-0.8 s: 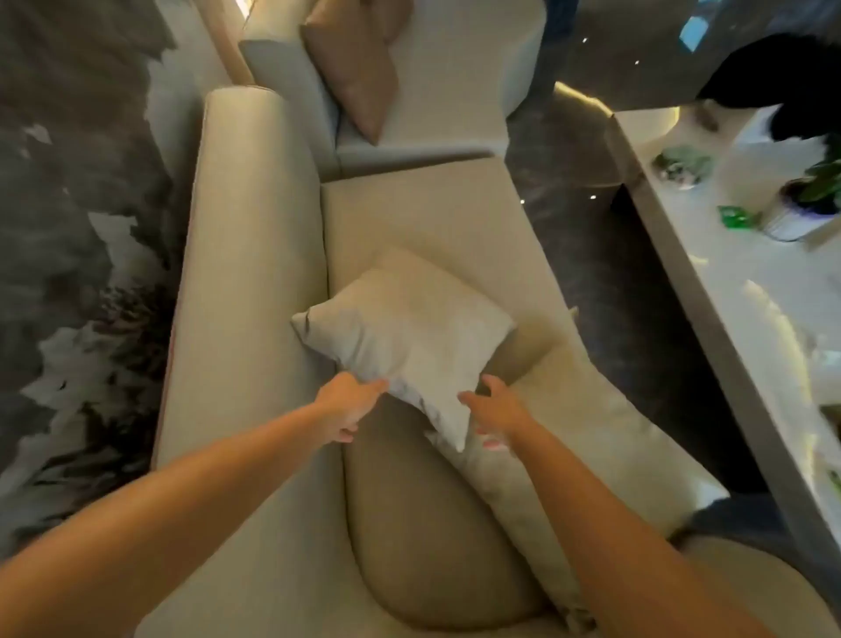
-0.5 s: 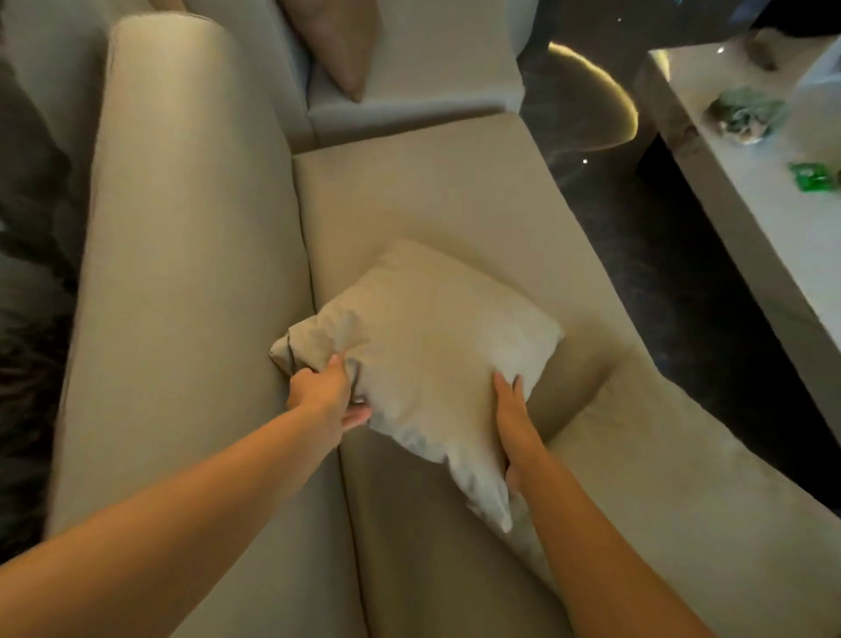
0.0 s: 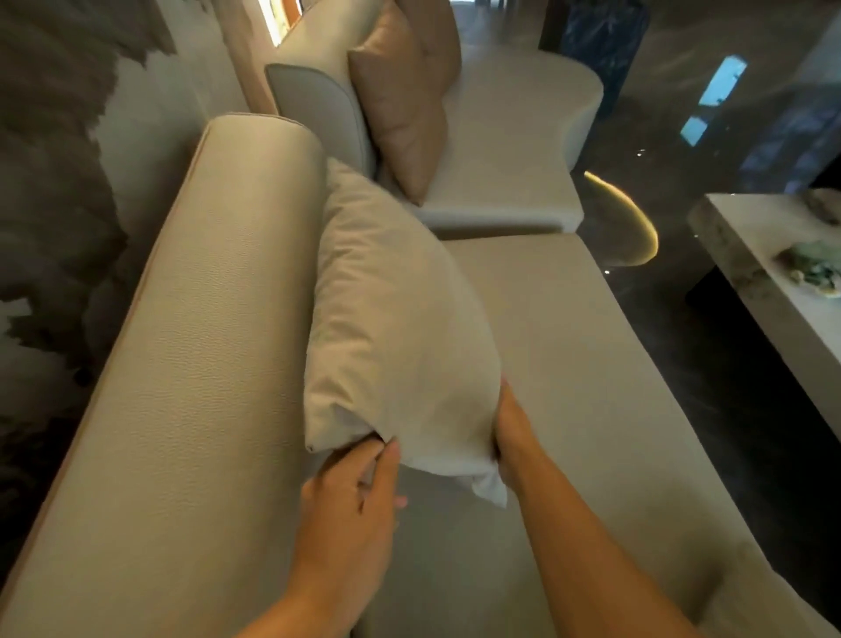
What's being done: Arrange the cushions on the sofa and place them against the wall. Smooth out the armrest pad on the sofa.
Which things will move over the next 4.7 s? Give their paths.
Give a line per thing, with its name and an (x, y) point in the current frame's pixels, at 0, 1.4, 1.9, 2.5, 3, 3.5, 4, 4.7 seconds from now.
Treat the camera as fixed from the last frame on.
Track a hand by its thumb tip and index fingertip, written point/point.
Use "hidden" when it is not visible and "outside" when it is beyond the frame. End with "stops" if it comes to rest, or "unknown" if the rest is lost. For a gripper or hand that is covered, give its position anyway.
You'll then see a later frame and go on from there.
large beige cushion: (769, 602) outside outside (333, 635) stops
cream curved sofa: (447, 513) (447, 513) (447, 513) outside outside outside outside outside
left hand: (397, 446)/(411, 450) outside outside unknown
right hand: (491, 365)/(471, 379) outside outside unknown

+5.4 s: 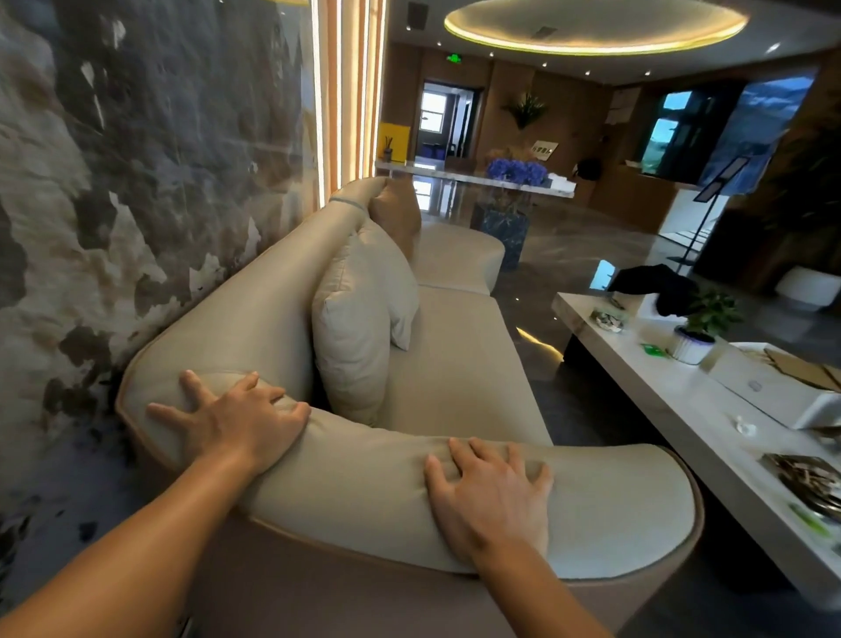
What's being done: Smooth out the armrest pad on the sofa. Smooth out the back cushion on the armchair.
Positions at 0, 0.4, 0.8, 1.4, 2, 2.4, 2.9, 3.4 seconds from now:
cream curved sofa: (414, 414) (420, 417) (626, 605) stops
left hand: (302, 401)/(285, 398) (292, 399)/(282, 402) (392, 566)/(367, 561) unknown
right hand: (434, 453)/(446, 436) (436, 455)/(453, 436) (551, 607)/(534, 571) unknown

